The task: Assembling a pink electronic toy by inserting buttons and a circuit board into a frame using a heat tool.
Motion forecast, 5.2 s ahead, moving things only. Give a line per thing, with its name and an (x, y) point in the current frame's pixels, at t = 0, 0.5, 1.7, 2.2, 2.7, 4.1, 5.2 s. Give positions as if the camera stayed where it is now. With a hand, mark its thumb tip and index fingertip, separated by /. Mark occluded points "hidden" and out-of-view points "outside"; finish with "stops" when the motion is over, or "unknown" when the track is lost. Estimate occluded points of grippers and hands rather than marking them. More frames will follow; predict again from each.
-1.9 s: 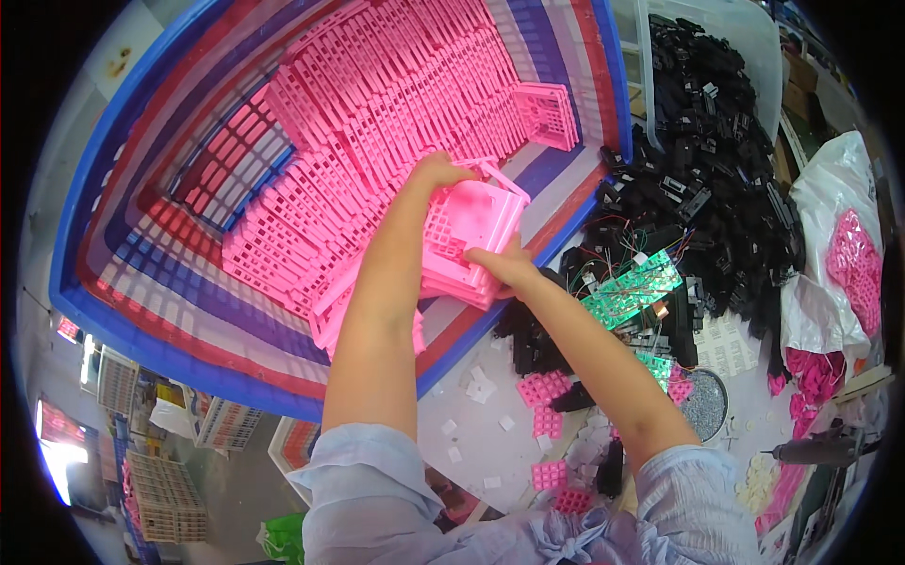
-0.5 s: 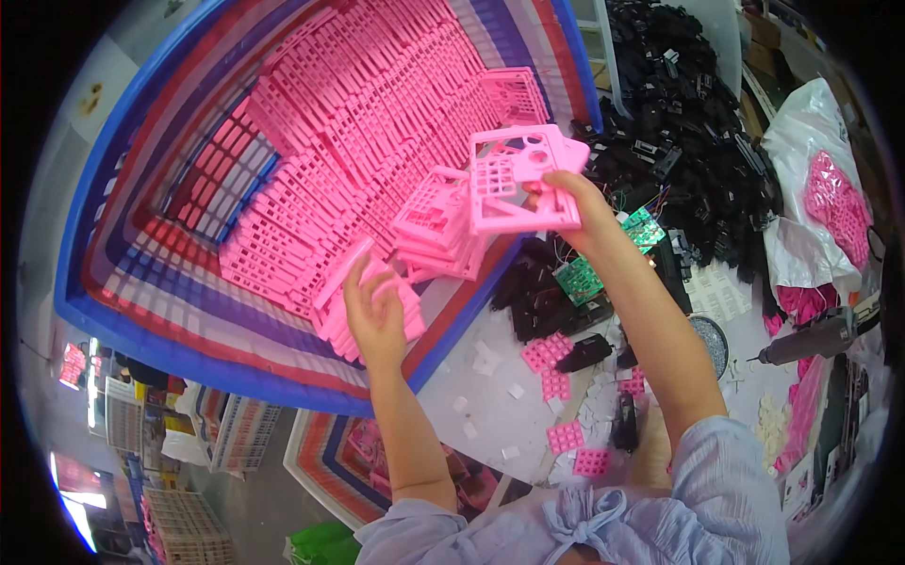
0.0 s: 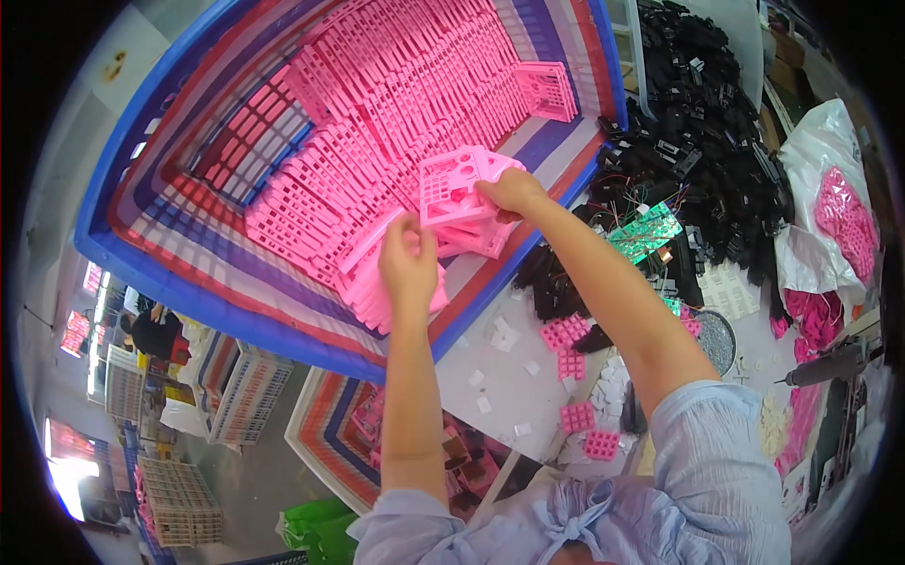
pink plastic toy frame: (460, 188) (419, 172) (688, 417) (694, 445) (678, 426) (665, 432) (672, 412)
Hello Kitty printed card: hidden hidden (843, 459) (696, 450) (665, 444) (663, 446) (665, 431)
left hand: (427, 231)/(407, 216) (409, 235)/(406, 216) (677, 411)/(680, 400) (676, 452)/(678, 416) (639, 455)/(625, 392) (636, 403)/(641, 397) (632, 376)/(647, 364)
right hand: (478, 184)/(497, 208) (426, 218)/(422, 225) (833, 477)/(840, 466) (724, 472)/(735, 440) (698, 466)/(702, 431) (682, 479)/(681, 437) (682, 493)/(704, 450)

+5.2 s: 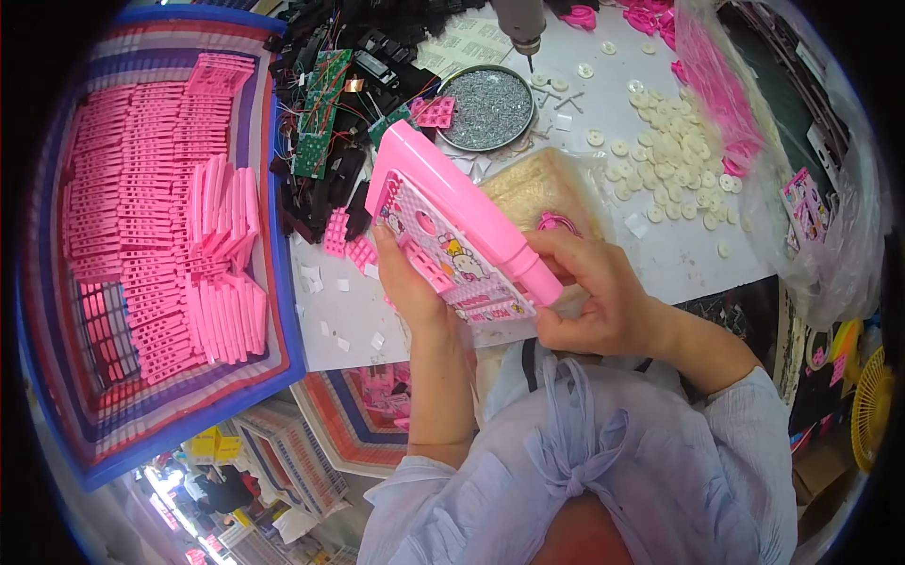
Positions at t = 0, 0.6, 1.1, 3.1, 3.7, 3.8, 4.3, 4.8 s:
pink plastic toy frame: (464, 219) (476, 204) (476, 214) (519, 230) (506, 235) stops
Hello Kitty printed card: (452, 254) (472, 228) (481, 233) hidden hidden hidden hidden hidden
left hand: (373, 230)/(401, 197) (378, 233)/(407, 210) (410, 263)/(447, 255) (542, 309)/(550, 262) (546, 307)/(552, 259) (542, 306)/(551, 258) (486, 113)/(479, 111) (487, 99)/(479, 102)
right hand: (538, 316)/(511, 242) (552, 283)/(529, 238) (562, 279)/(537, 246) (595, 133)/(591, 123) (570, 232)/(569, 223) (570, 232)/(569, 223) (570, 229)/(569, 224) (599, 45)/(604, 21)

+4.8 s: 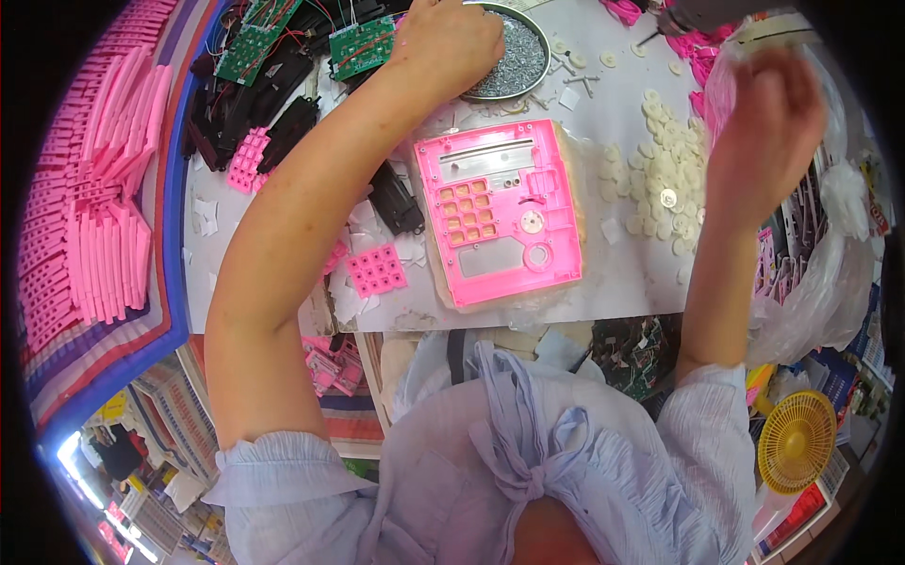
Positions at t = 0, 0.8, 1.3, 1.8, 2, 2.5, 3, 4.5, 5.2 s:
gray electric screwdriver: (700, 17) (801, 285) (720, 238) (690, 170) (806, 141) (791, 67) (787, 88) hidden hidden
pink button keypad: (335, 256) (335, 256) (335, 256) (335, 256) (335, 256) (335, 256) (335, 256) (415, 263) (474, 216)
left hand: (504, 42)/(489, 42) (543, 266)/(546, 256) (526, 263)/(537, 236) (528, 259)/(538, 238) (418, 189)/(413, 168) (379, 56)/(326, 39) (274, 135)/(261, 137) (392, 273)/(392, 233) (321, 255)/(309, 223)
right hand: (724, 69)/(732, 51) (703, 312)/(701, 209) (574, 225)/(598, 184) (578, 206)/(578, 151) (731, 130)/(721, 45) (713, 71)/(739, 31) (718, 109)/(743, 73) (408, 253)/(400, 225) (477, 202)/(487, 184)

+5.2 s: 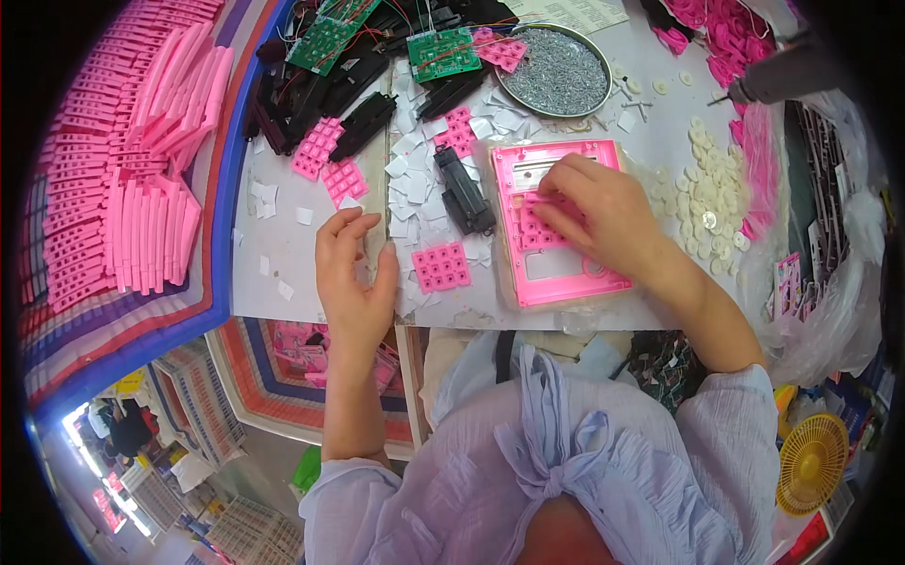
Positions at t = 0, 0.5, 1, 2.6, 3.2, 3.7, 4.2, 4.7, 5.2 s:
green and brown wired circuit board: (443, 52) (443, 52) (446, 53) (463, 199) (498, 252) (579, 291) (549, 216) (545, 219) (543, 212)
left hand: (386, 250)/(378, 218) (383, 244)/(378, 219) (428, 61)/(396, 72) (455, 228)/(483, 183) (487, 277)/(501, 259) (545, 339)/(566, 313) (525, 371)/(538, 311) (500, 310)/(500, 264) (532, 304)/(538, 248)
right hand: (541, 211)/(551, 194) (537, 213)/(537, 181) (531, 318)/(522, 220) (554, 175)/(519, 152) (771, 254)/(777, 223) (592, 277)/(561, 247) (559, 202)/(535, 184) (548, 209)/(532, 180) (556, 276)/(555, 218)

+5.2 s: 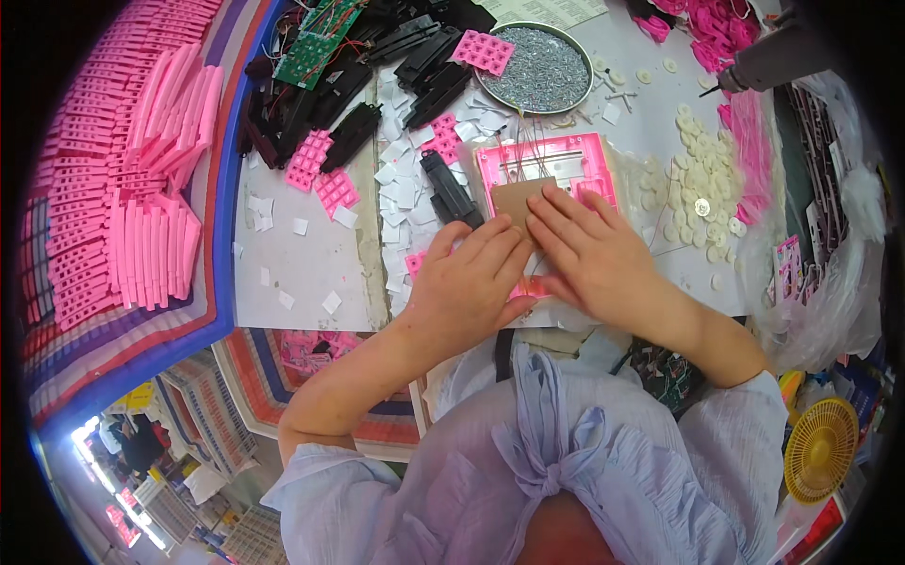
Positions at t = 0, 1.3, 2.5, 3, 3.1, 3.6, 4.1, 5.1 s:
gray electric screwdriver: (775, 59) (771, 121) (717, 138) (677, 154) (672, 153) (750, 188) (765, 204) (663, 225)
left hand: (525, 301)/(526, 246) (547, 220)/(558, 208) (524, 46)/(505, 47) (526, 246)/(518, 243) (526, 259)/(519, 254) (530, 246)/(529, 241) (548, 179)/(551, 167) (512, 160)/(502, 156)
right hand: (546, 272)/(541, 215) (683, 145)/(639, 31) (599, 156)/(597, 113) (541, 178)/(567, 158) (537, 183)/(561, 162) (609, 225)/(589, 148) (656, 219)/(643, 151) (531, 260)/(548, 223)

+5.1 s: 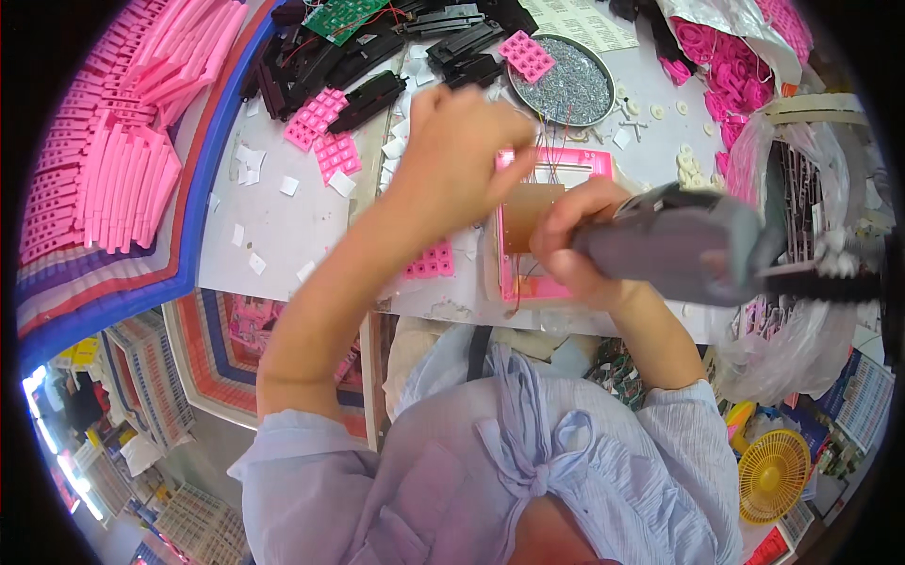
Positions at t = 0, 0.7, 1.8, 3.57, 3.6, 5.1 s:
gray electric screwdriver: (665, 247) (718, 212) (690, 95) stops
left hand: (532, 161)/(522, 155) (521, 260)/(513, 240) (456, 271)/(464, 254) (509, 239)/(518, 232) (511, 241)/(518, 235) (526, 254)/(528, 244)
right hand: (550, 257)/(571, 225) (579, 206)/(591, 168) (546, 273)/(534, 253) (553, 251)/(558, 247) (553, 251)/(558, 248) (552, 262)/(556, 248)

